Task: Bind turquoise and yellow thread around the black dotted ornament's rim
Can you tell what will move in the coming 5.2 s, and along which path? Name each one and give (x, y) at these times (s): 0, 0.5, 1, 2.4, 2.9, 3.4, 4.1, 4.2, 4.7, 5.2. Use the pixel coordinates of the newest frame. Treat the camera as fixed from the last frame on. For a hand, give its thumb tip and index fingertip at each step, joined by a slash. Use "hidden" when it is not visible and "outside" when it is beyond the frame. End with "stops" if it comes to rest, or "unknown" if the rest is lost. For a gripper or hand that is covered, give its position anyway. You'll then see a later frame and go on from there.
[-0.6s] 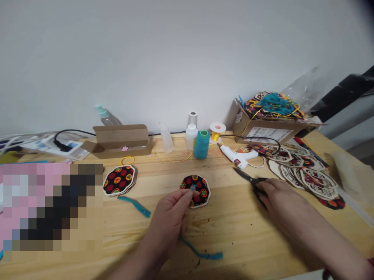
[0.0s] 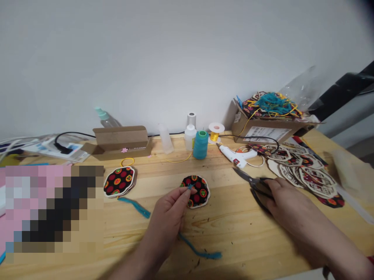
black scissors: (257, 186) (228, 199) (229, 200) (223, 200) (223, 200) (223, 201) (231, 177) (231, 176) (236, 180) (236, 180)
left hand: (194, 191)/(196, 191) (189, 186)/(193, 190) (186, 185)/(190, 187) (194, 190)/(199, 192) (192, 189)/(197, 190) (191, 188)/(195, 190) (186, 184)/(190, 186) (182, 183)/(188, 186) (164, 178)/(189, 182) (165, 179)/(187, 176)
right hand: (268, 194)/(263, 188) (218, 221)/(213, 206) (216, 207)/(232, 215) (210, 206)/(223, 214) (211, 209)/(224, 217) (210, 209)/(222, 218) (224, 182)/(238, 183) (228, 180)/(240, 180) (219, 180)/(220, 182) (181, 201)/(179, 201)

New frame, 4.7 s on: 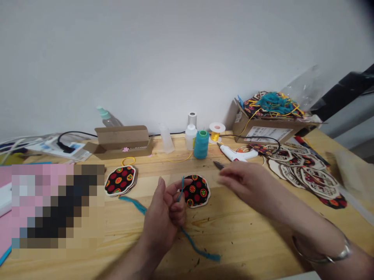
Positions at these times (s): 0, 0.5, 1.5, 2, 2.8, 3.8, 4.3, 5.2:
turquoise thread bundle: (182, 229) (180, 231) (176, 222) (176, 221) (174, 221) (177, 224) (176, 227) (179, 224)
black dotted fabric ornament: (195, 191) (195, 191) (191, 191) (191, 185) (189, 191) (191, 187) stops
left hand: (164, 178)/(189, 182) (166, 179)/(187, 176) (176, 182)/(178, 186) (176, 182)/(178, 186) (173, 180)/(176, 185) (177, 182)/(180, 189) (177, 182)/(180, 189) (182, 183)/(188, 185)
right hand: (219, 180)/(220, 182) (181, 201)/(179, 200) (194, 192)/(194, 193) (192, 182)/(194, 188) (191, 193)/(189, 194) (199, 163)/(196, 168) unknown

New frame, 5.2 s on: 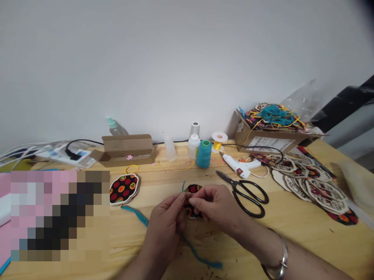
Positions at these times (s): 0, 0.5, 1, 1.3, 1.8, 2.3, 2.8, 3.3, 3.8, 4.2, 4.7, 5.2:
turquoise thread bundle: (183, 237) (183, 234) (176, 223) (180, 230) (186, 240) (186, 240) (186, 238) (185, 236) (189, 244) (187, 241) (184, 237) (186, 238)
left hand: (186, 193)/(192, 196) (183, 192)/(187, 193) (170, 188)/(174, 186) (177, 191)/(181, 191) (189, 195)/(195, 196) (187, 195)/(192, 199) (185, 194)/(190, 197) (186, 195)/(189, 201) (193, 200)/(193, 210) (192, 199)/(193, 210) (190, 198)/(191, 209) (196, 204)/(198, 215)
right hand: (191, 199)/(193, 207) (202, 193)/(201, 199) (199, 183)/(204, 190) (201, 184)/(202, 190) (194, 204)/(195, 213) (194, 209)/(197, 216) (193, 210)/(197, 216) (199, 194)/(197, 198) (195, 192)/(197, 206) (197, 189)/(196, 192) (209, 178)/(204, 186) (197, 188)/(195, 194)

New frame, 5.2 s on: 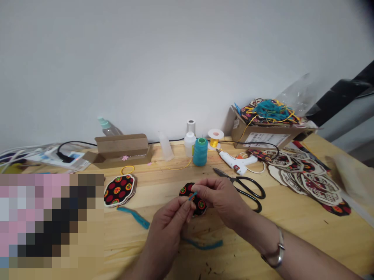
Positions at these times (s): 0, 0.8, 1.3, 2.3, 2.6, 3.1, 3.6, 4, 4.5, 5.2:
turquoise thread bundle: (182, 237) (181, 241) (180, 239) (188, 198) (213, 167) (193, 206) (187, 219) (185, 241) (179, 243) (179, 249)
left hand: (192, 202)/(194, 214) (186, 200)/(189, 212) (185, 197)/(190, 204) (187, 201)/(194, 205) (167, 195)/(168, 184) (194, 203)/(197, 216) (190, 199)/(192, 202) (189, 199)/(190, 206) (188, 197)/(186, 210) (191, 202)/(190, 218)
right hand: (192, 186)/(191, 192) (189, 197)/(190, 201) (202, 172)/(194, 188) (212, 170)/(209, 182) (230, 157)/(227, 164) (193, 234)/(188, 245) outside outside (186, 204)/(187, 215) (185, 196)/(189, 203)

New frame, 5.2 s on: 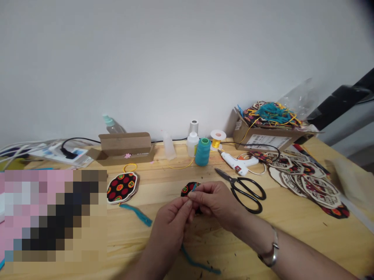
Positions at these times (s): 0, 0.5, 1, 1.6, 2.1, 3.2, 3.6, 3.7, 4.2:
turquoise thread bundle: (182, 245) (181, 243) (179, 242) (177, 244) (175, 245) (179, 240) (178, 238) (178, 237) (180, 241)
black scissors: (240, 187) (240, 187) (240, 187) (240, 187) (240, 187) (241, 188) (243, 205) (238, 206) (222, 213)
left hand: (194, 200)/(193, 216) (194, 196)/(194, 207) (193, 195)/(195, 199) (193, 198)/(195, 197) (192, 198)/(194, 200) (190, 195)/(194, 197) (188, 193)/(192, 195) (189, 193)/(192, 194) (192, 196)/(196, 191)
right hand: (189, 194)/(192, 201) (189, 191)/(193, 198) (190, 189)/(191, 196) (198, 158)/(202, 163) (218, 97)/(217, 102) (255, 200)/(245, 189) (235, 223)/(236, 209) (231, 223)/(231, 209) (212, 231)/(227, 222)

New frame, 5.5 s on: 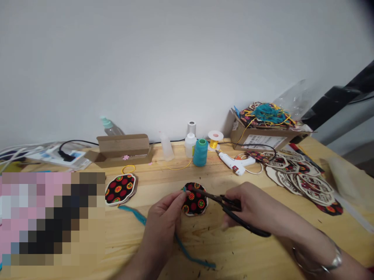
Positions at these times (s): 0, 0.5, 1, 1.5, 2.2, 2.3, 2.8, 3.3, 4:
turquoise thread bundle: (176, 237) (178, 240) (180, 243) (186, 240) (206, 197) (205, 201) (186, 199) (182, 199) (182, 204)
black scissors: (229, 207) (266, 200) stops
left hand: (186, 193)/(189, 192) (186, 193)/(189, 197) (191, 196)/(194, 202) (192, 197)/(199, 200) (203, 210)/(210, 214) (205, 214)/(210, 217) (188, 198)/(194, 197) (181, 197)/(189, 191) (182, 195)/(188, 190)
right hand: (222, 223)/(233, 220) (269, 199)/(270, 203) (186, 197)/(184, 193) (195, 183)/(197, 189) (223, 153)/(224, 161) (222, 155)/(223, 162) (193, 207)/(192, 207) (193, 211)/(193, 213) (197, 211)/(196, 210)

